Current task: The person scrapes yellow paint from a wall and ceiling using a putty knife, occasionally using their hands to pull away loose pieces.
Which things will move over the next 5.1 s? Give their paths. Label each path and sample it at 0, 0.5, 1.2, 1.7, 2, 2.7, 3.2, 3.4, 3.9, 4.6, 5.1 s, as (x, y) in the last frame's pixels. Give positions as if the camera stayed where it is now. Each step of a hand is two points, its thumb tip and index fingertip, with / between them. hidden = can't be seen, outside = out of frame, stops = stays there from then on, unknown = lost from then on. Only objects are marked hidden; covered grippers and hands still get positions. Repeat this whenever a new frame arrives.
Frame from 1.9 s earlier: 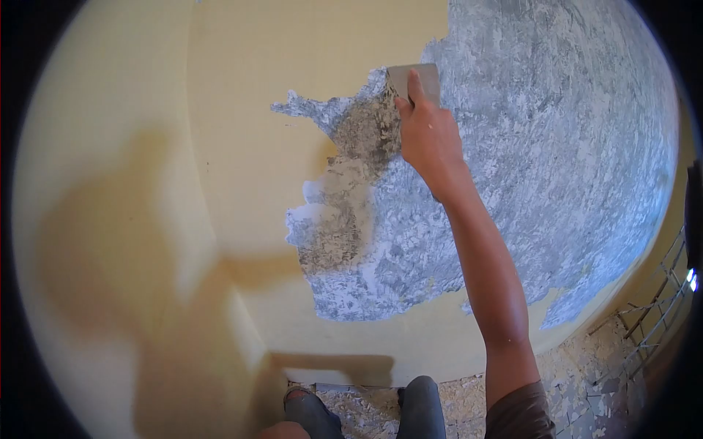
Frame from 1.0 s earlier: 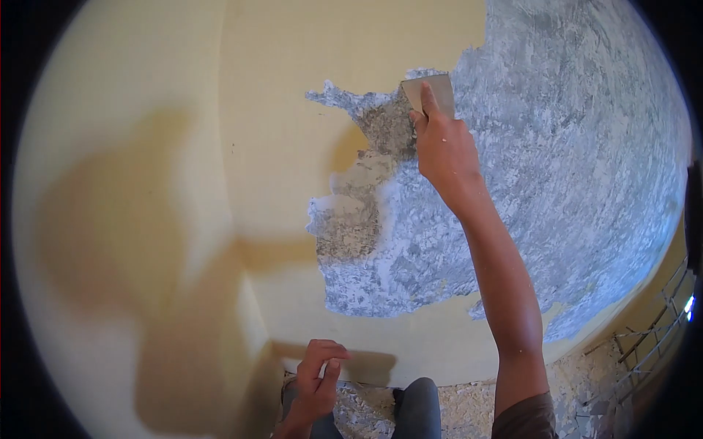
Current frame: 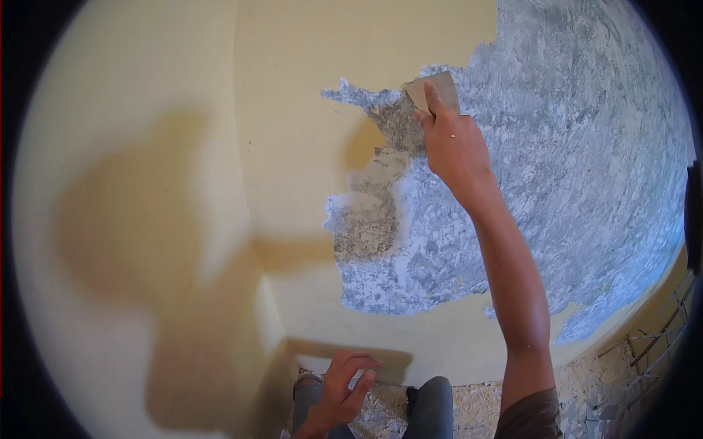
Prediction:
metal putty knife: (433, 94) (438, 99) (443, 96) (442, 88) (444, 92) (447, 94) (441, 77) (445, 85) (450, 87) (442, 70) (447, 77)
left hand: (372, 374)/(377, 364) (368, 375)/(373, 364) (376, 378)/(379, 368) (377, 381)/(381, 370) (376, 379)/(381, 368) (374, 383)/(377, 373) (374, 382)/(378, 372) (375, 380)/(379, 371) (379, 384)/(384, 373) (387, 387)/(391, 375) (380, 389)/(385, 379)
right hand: (424, 119)/(431, 92) (426, 121)/(435, 93) (433, 119)/(439, 93) (435, 114)/(441, 87) (437, 119)/(442, 91) (435, 114)/(444, 86) (433, 99)/(442, 75) (438, 109)/(444, 83) (439, 105)/(447, 80) (435, 93)/(442, 68) (438, 100)/(446, 74)

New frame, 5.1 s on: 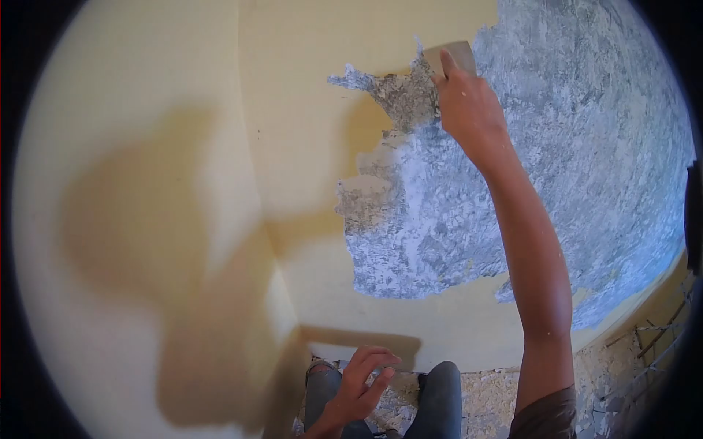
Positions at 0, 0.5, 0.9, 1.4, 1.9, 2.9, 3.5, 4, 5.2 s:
metal putty knife: (450, 60) (457, 75) (452, 60) (488, 75) (489, 66) (493, 59) (492, 41) (515, 51) (518, 46)
left hand: (391, 372)/(396, 361) (388, 374)/(393, 363) (387, 372)/(392, 363) (383, 360)/(383, 355) (381, 380)/(375, 367) (379, 379)/(370, 366) stops
right hand: (443, 83)/(449, 58) (448, 88)/(456, 65) (448, 79)/(455, 57) (478, 85)/(489, 67) (478, 80)/(492, 63) (485, 71)/(496, 57) (482, 53)/(496, 40) (505, 57)/(518, 47) (507, 51)/(520, 42)

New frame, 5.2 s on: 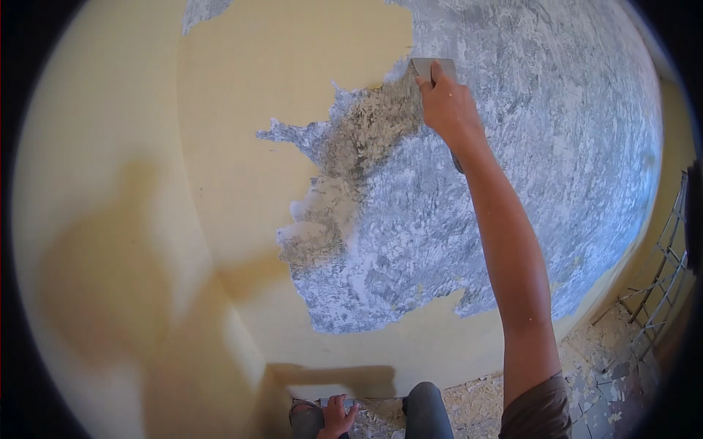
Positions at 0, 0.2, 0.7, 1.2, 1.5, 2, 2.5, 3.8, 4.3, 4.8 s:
metal putty knife: (434, 72) (430, 50) (426, 39) (422, 13) (433, 47) (431, 40) (426, 28) (429, 47) (410, 1) (423, 15)
right hand: (422, 80)/(437, 67) (419, 62)/(435, 48) (416, 50)/(429, 39) (408, 23)/(423, 21) (420, 51)/(433, 46) (420, 47)/(432, 41) (414, 33)/(427, 30) (416, 50)/(430, 46) (399, 14)/(412, 12) (412, 24)/(425, 26)

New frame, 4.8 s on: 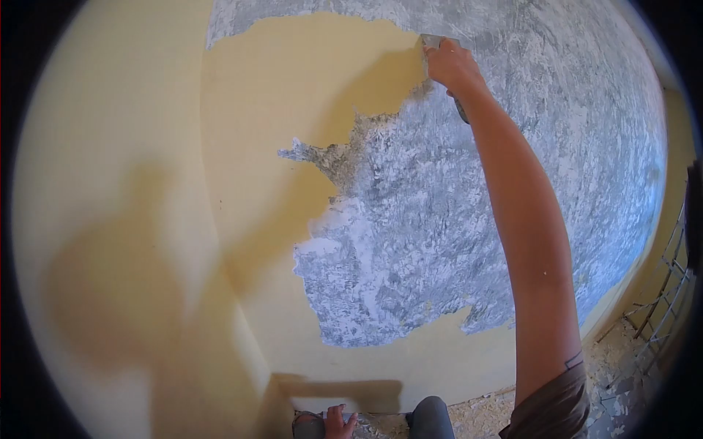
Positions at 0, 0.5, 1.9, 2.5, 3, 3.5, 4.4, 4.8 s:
metal putty knife: (437, 43) (436, 45) (370, 373) (276, 179) (269, 148) (271, 169) (277, 158) (276, 154)
left hand: (355, 417)/(342, 406) (355, 417)/(343, 406) (371, 394)/(352, 381) (285, 226)/(273, 185) (273, 206)/(267, 155) (272, 218)/(269, 167) (267, 216)/(277, 165) (265, 206)/(276, 159)
right hand: (427, 52)/(439, 53) (426, 53)/(438, 60) (385, 388)/(385, 384) (445, 163)/(462, 146) (442, 167)/(458, 150) stops

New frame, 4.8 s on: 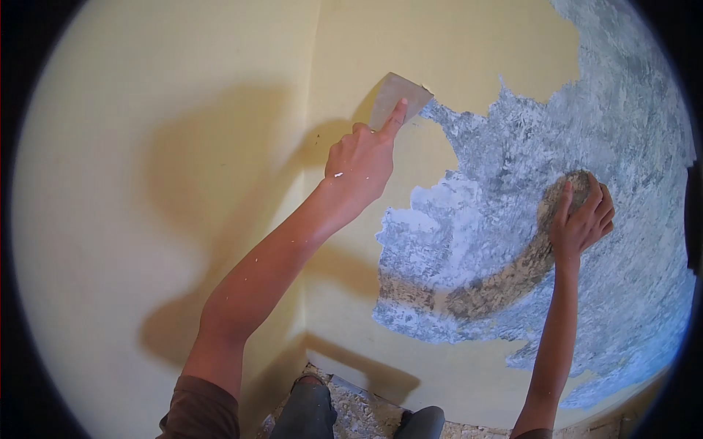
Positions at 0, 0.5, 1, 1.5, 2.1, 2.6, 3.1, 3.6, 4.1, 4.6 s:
metal putty knife: (400, 101) (399, 111) (404, 92) (403, 99) (418, 55) (421, 31) (424, 11) (429, 1) outside outside
left hand: (371, 156)/(399, 107) (381, 167)/(397, 114) (382, 151)/(397, 98) (380, 150)/(397, 99) (400, 112)/(411, 65) (408, 81)/(415, 38) (412, 50)/(420, 12) (410, 42)/(423, 5) (433, 5)/outside (434, 4)/outside

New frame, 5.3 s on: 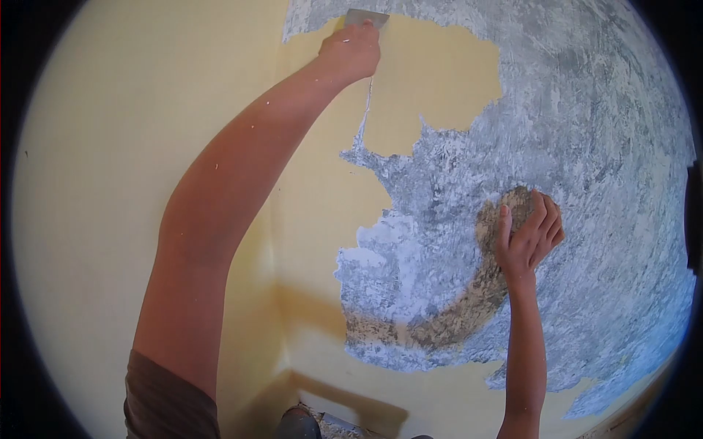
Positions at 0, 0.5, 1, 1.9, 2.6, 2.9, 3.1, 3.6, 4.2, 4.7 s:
metal putty knife: (366, 21) (365, 33) (363, 38) (337, 159) (340, 158) (339, 154) (344, 145) (354, 108) (343, 189) (364, 211)
left hand: (359, 55)/(365, 27) (357, 69)/(359, 50) (355, 65)/(362, 49) (316, 210)/(336, 164) (321, 198)/(336, 157) (323, 196)/(338, 155) (325, 191)/(339, 150) (348, 145)/(351, 112) (336, 226)/(320, 190) (332, 219)/(312, 198)
right hand: (509, 206)/(537, 190) (508, 205)/(537, 191) (510, 207)/(538, 192) (506, 206)/(533, 192) (506, 207)/(533, 192) (506, 206)/(534, 193) (505, 206)/(533, 192) (506, 207)/(533, 192) (454, 270)/(476, 251) (351, 225)/(338, 225)

